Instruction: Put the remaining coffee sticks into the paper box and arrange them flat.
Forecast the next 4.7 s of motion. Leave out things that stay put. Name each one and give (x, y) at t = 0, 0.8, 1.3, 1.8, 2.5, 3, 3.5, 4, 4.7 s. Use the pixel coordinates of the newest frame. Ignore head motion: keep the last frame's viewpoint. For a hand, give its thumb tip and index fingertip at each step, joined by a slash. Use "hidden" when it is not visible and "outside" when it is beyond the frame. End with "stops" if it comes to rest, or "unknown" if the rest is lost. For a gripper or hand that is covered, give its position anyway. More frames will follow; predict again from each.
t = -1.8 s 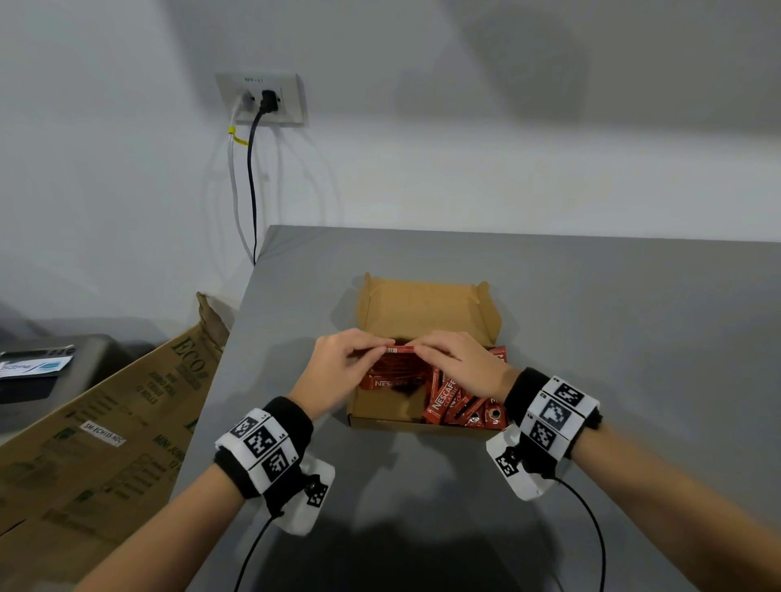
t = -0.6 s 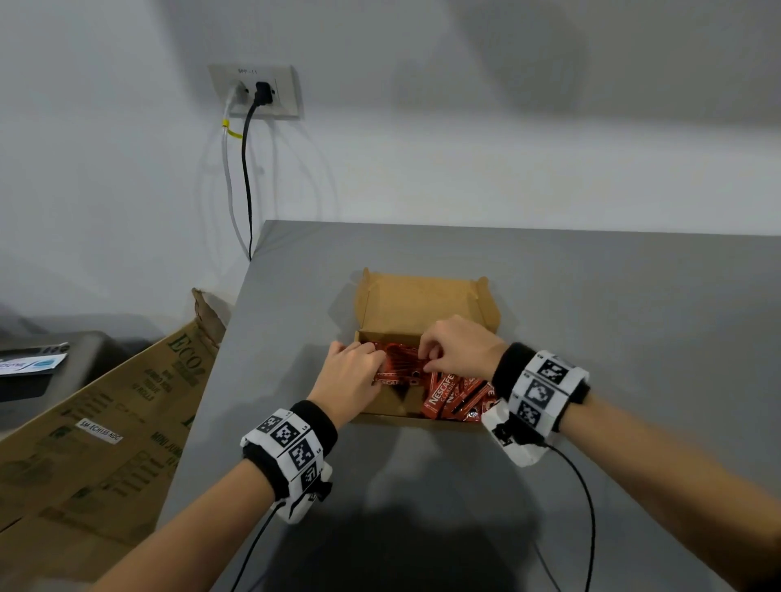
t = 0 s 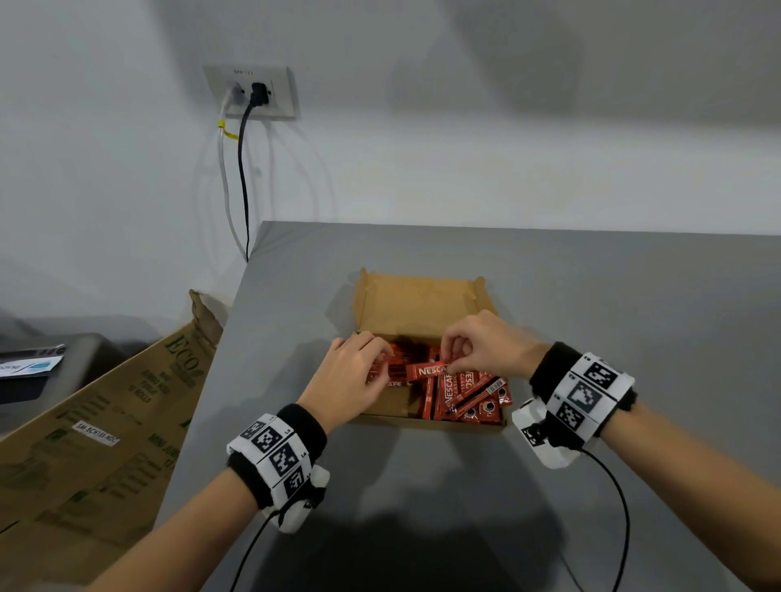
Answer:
red Nescafe coffee stick: (432, 370) (388, 381) (387, 384) (387, 384) (387, 384) (387, 384) (387, 384) hidden hidden
red Nescafe coffee stick: hidden hidden hidden (433, 389) (418, 353) (400, 354) (383, 334) (376, 371) (388, 385)
left hand: (388, 366)/(392, 361) (384, 383)/(382, 375) (369, 393)/(375, 386) (375, 391)/(374, 384) (384, 344)/(393, 340) (372, 349)/(379, 346) (394, 340)/(391, 333) (385, 380)/(376, 377) (366, 402)/(363, 399)
right hand: (446, 370)/(443, 362) (393, 382)/(396, 376) (428, 372)/(418, 372) (431, 389)/(422, 381) (416, 368)/(422, 365) (428, 360)/(415, 323) (392, 352)/(391, 325) (386, 387)/(387, 381) (415, 356)/(407, 358)

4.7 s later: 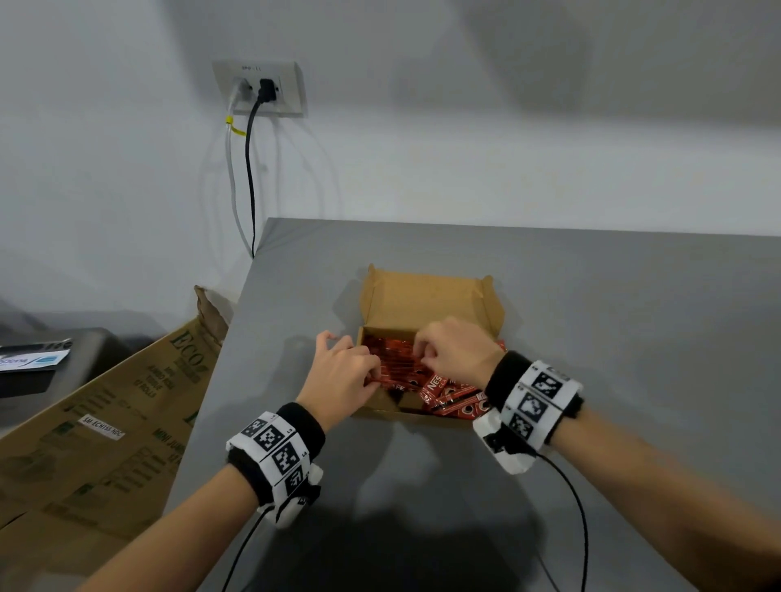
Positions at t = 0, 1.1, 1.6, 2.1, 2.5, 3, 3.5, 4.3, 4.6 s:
red Nescafe coffee stick: (434, 386) (372, 383) (377, 388) (388, 390) (392, 391) (392, 391) (392, 391) hidden hidden
red Nescafe coffee stick: hidden hidden hidden hidden (454, 375) (420, 358) (409, 356) (377, 369) (385, 388)
left hand: (371, 400)/(368, 396) (361, 346)/(366, 346) (369, 381)/(369, 377) (379, 386)/(370, 379) (376, 380)/(374, 370) (409, 352)/(410, 366) (381, 348)/(390, 346) (365, 360)/(366, 329) (358, 368)/(362, 337)
right hand: (421, 354)/(412, 355) (386, 384)/(389, 383) (393, 389)/(394, 382) (413, 389)/(413, 386) (447, 377)/(436, 362) (420, 359)/(426, 358) (428, 348)/(417, 340) (388, 388)/(389, 379) (409, 397)/(405, 395)

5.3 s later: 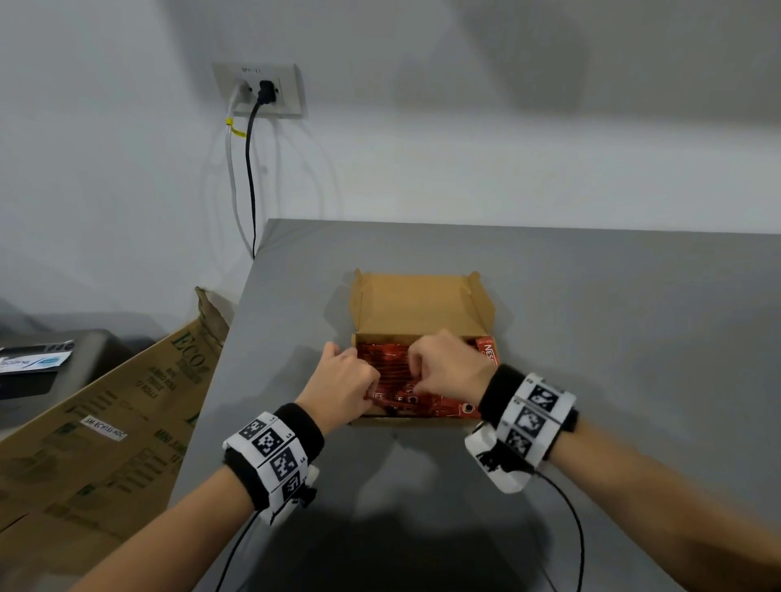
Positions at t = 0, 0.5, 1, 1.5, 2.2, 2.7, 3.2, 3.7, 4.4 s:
red Nescafe coffee stick: hidden (449, 380) (427, 358) (387, 315) (375, 397) (389, 411) (394, 410) hidden hidden
red Nescafe coffee stick: hidden hidden hidden hidden hidden hidden (440, 382) (428, 360) (382, 396)
left hand: (370, 388)/(369, 392) (391, 390)/(380, 392) (387, 356)/(385, 349) (381, 327)/(377, 330) (380, 399)/(368, 388) (376, 402)/(360, 397) (373, 392)/(367, 394) (373, 392)/(368, 394) (375, 400)/(376, 394)
right hand: (413, 387)/(414, 376) (461, 361)/(429, 357) (432, 348)/(427, 347) (387, 336)/(388, 332) (382, 400)/(382, 393) (417, 400)/(413, 400) (441, 367)/(460, 372) (428, 373)/(437, 365) (399, 393)/(393, 389)

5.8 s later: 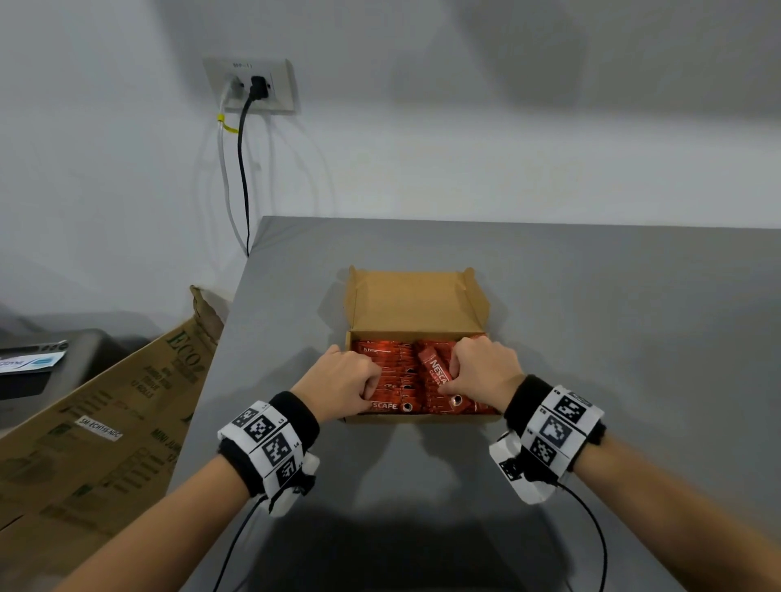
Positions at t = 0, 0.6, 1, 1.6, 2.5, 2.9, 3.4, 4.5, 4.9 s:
red Nescafe coffee stick: (438, 372) (407, 374) (380, 403) (389, 409) hidden hidden hidden hidden hidden
red Nescafe coffee stick: (483, 359) (483, 359) (483, 359) (485, 368) (395, 383) (378, 393) (379, 409) hidden hidden
red Nescafe coffee stick: hidden hidden hidden hidden hidden hidden (462, 362) (469, 345) (414, 366)
right hand: (432, 388)/(454, 375) (406, 387)/(406, 379) (394, 401)/(394, 397) (475, 331)/(496, 338) (407, 387)/(402, 384) (396, 390)/(390, 390) (399, 399)/(388, 405) (463, 334)/(467, 340) (416, 351)/(409, 337)

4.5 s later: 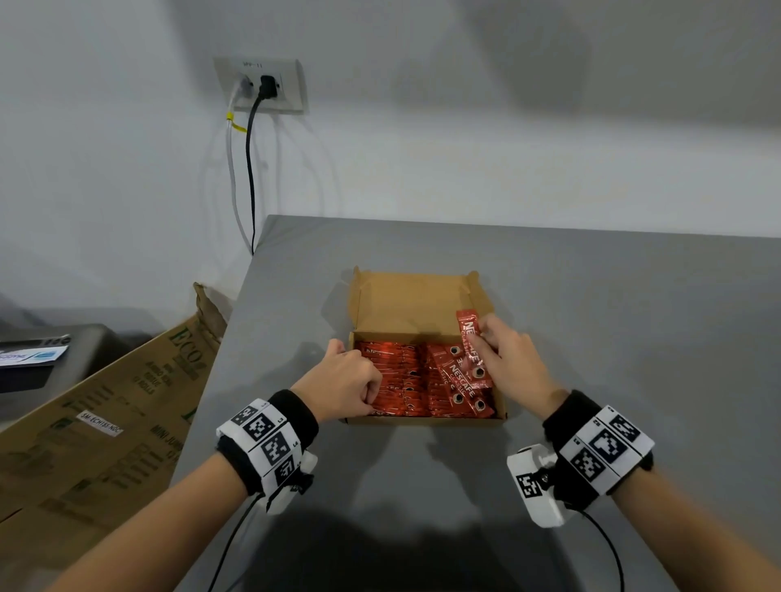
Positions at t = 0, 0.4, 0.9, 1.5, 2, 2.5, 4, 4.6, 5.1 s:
red Nescafe coffee stick: (473, 348) (418, 368) (396, 378) (370, 395) hidden hidden hidden hidden hidden
red Nescafe coffee stick: hidden hidden hidden (461, 368) (461, 368) (448, 386) (369, 407) hidden hidden
left hand: (375, 398)/(369, 400) (372, 395)/(368, 400) (380, 395)/(372, 395) (369, 393)/(357, 391) (367, 393)/(363, 397) (373, 400)/(359, 402) (372, 403)/(362, 397) (374, 407)/(364, 408) (383, 414)/(375, 409)
right hand: (467, 337)/(472, 343) (420, 353)/(413, 339) (394, 367)/(390, 355) (389, 397)/(381, 396) (406, 403)/(400, 410) (431, 359)/(433, 363) (382, 404)/(384, 405) (379, 401)/(379, 390) (404, 398)/(399, 407)

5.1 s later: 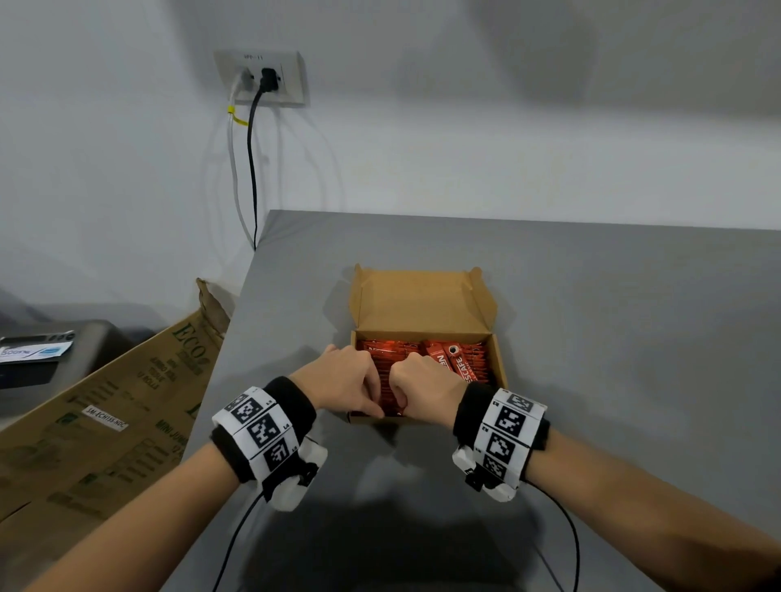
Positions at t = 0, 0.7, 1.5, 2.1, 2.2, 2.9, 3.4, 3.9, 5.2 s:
red Nescafe coffee stick: (438, 358) (438, 358) (438, 358) (438, 358) (438, 358) (438, 358) (442, 376) (398, 371) (390, 414)
red Nescafe coffee stick: (460, 363) (460, 363) (460, 363) (460, 363) (460, 363) (460, 363) hidden hidden (474, 378)
left hand: (387, 408)/(379, 403) (384, 402)/(366, 400) (367, 383)/(362, 398) (355, 391)/(352, 404) (362, 387)/(355, 399) (364, 401)/(365, 406) (376, 409)/(367, 405) (372, 408)/(373, 400) (376, 411)/(368, 412)
right hand: (407, 392)/(403, 401) (408, 408)/(410, 403) (423, 392)/(416, 405) (421, 397)/(417, 405) (422, 395)/(415, 402) (441, 357)/(448, 359) (441, 384)/(451, 377) (409, 385)/(411, 380) (461, 355)/(476, 354)

